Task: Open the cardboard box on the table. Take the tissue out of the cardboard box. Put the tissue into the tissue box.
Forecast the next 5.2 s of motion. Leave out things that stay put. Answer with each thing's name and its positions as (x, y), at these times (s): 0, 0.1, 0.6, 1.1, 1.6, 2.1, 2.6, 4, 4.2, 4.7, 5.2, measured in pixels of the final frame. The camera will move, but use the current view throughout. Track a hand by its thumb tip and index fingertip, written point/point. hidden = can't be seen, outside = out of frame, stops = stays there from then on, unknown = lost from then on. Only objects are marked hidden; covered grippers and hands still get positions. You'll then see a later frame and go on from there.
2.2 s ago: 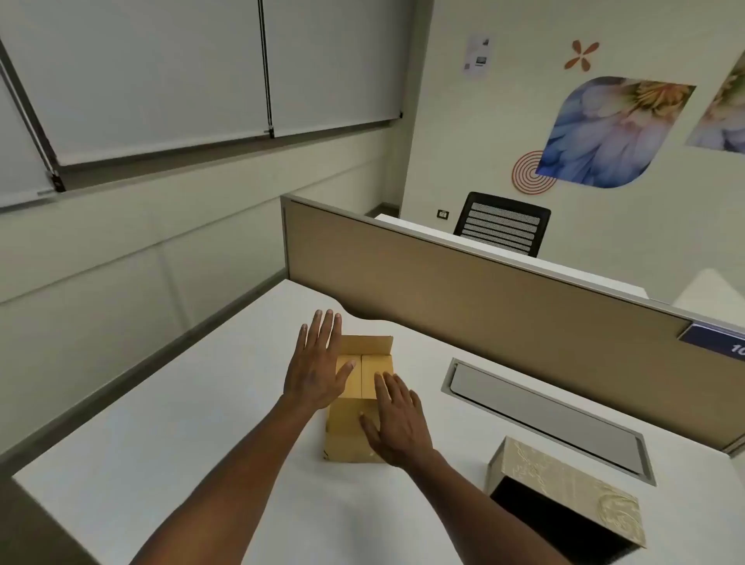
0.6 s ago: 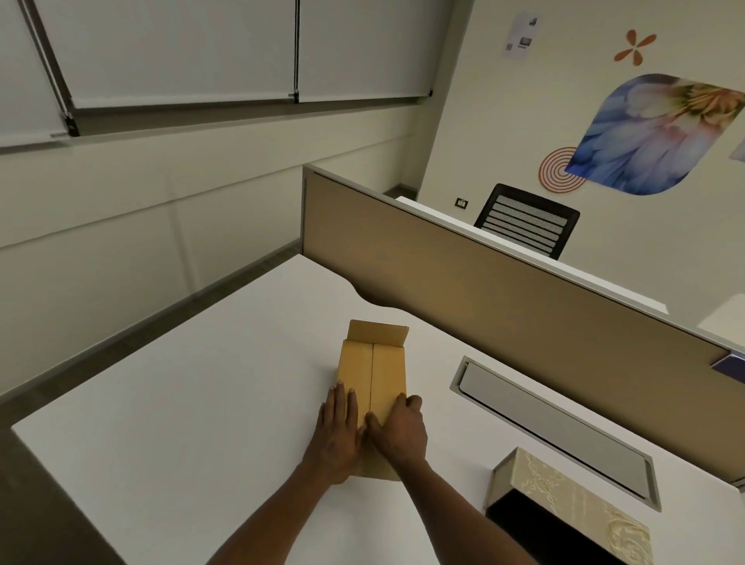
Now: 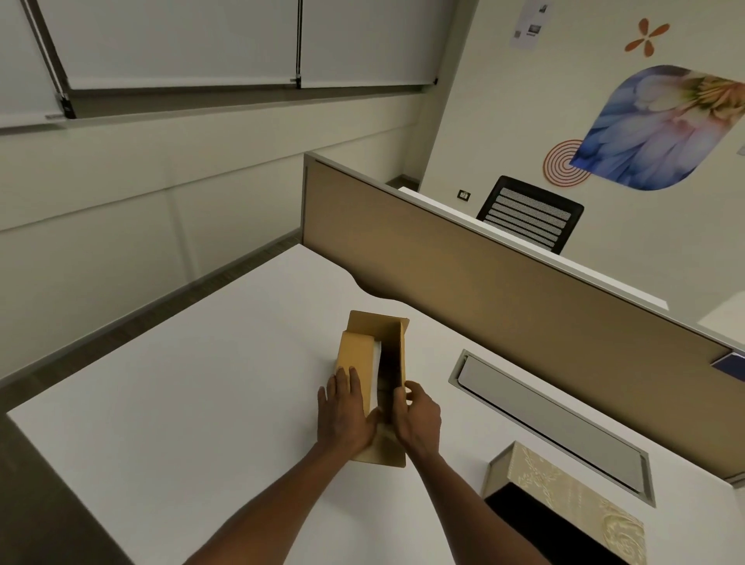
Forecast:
stack of white tissues: (376, 373) (376, 373) (376, 373) (362, 373) (361, 372) (363, 373) (363, 372) (430, 389) (450, 413) (523, 501) outside
left hand: (383, 406)/(353, 367) (382, 406)/(356, 365) (361, 384)/(344, 362) (301, 381)/(311, 388) (302, 397)/(300, 392) (336, 384)/(327, 368) (334, 387)/(327, 371) (419, 368)/(401, 363) (434, 392)/(419, 378) (482, 478)/(456, 454) (531, 548)/(484, 508)
right hand: (400, 385)/(404, 383) (412, 385)/(414, 377) (425, 410)/(429, 390) (373, 374)/(383, 389) (363, 364)/(375, 384) (358, 361)/(369, 384) (354, 366)/(364, 381) (422, 369)/(411, 372) (438, 390)/(428, 389) (509, 445)/(501, 449) (595, 528)/(596, 531)

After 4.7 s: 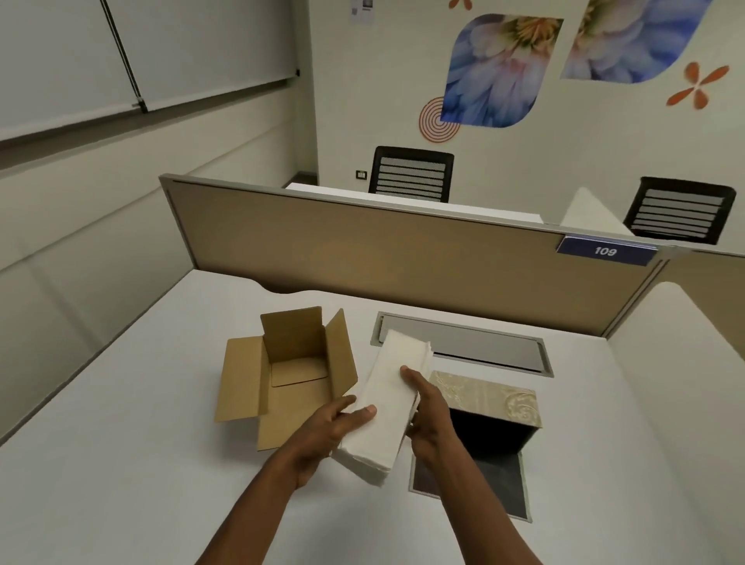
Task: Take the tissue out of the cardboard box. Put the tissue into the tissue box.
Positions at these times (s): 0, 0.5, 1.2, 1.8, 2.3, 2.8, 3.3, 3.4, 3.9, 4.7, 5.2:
stack of white tissues: (387, 404) (447, 425) (471, 483) (475, 461) (477, 463) (477, 464) (489, 463) (487, 464) (476, 461) stops
left hand: (375, 405)/(364, 398) (425, 442)/(398, 431) (437, 451)/(433, 461) (449, 429)/(436, 438) (427, 426)/(421, 434) (425, 429)/(416, 428) (464, 442)/(454, 410) (477, 460)/(483, 428) (464, 467)/(445, 425) (424, 431)/(411, 430) (422, 428)/(417, 433)
right hand: (400, 371)/(403, 378) (472, 405)/(486, 409) (516, 498)/(511, 498) (525, 453)/(515, 470) (534, 459)/(517, 475) (531, 469)/(517, 482) (526, 456)/(532, 442) (502, 459)/(501, 433) (485, 470)/(499, 435) (537, 465)/(534, 468) (533, 465)/(515, 473)

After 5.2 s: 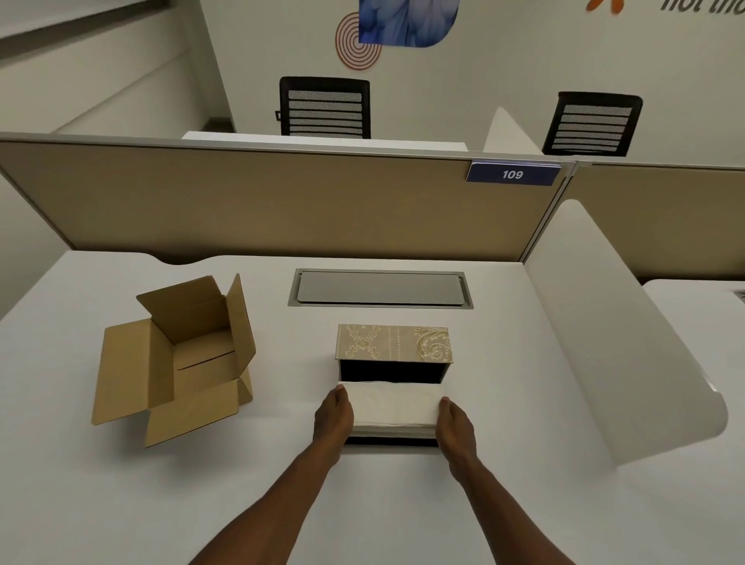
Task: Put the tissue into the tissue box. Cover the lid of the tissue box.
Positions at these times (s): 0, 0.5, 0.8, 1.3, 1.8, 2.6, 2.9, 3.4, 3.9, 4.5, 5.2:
stack of white tissues: (393, 409) (394, 408) (394, 408) (393, 408) (396, 411) (399, 423) (400, 424) (391, 430) hidden hidden hidden
beige patterned tissue box with hinged lid: (393, 354) (393, 354) (393, 354) (391, 352) (395, 361) (396, 383) (397, 383) (396, 390) (394, 402) stops
left hand: (337, 385)/(338, 388) (342, 386)/(339, 387) (346, 386)/(325, 376) (399, 437)/(387, 391) (403, 448)/(388, 403) (399, 468)/(386, 432) (395, 471)/(387, 429) (359, 518)/(364, 473) (361, 521)/(361, 477) (353, 505)/(350, 474) (347, 411)/(337, 395)
right hand: (446, 399)/(431, 409) (448, 401)/(433, 412) (464, 377)/(468, 377) (387, 335)/(396, 314) (378, 368)/(390, 338) (372, 386)/(389, 372) (372, 388)/(389, 374) (369, 401)/(387, 377) (367, 432)/(388, 396) (380, 436)/(390, 413) (428, 415)/(446, 399)

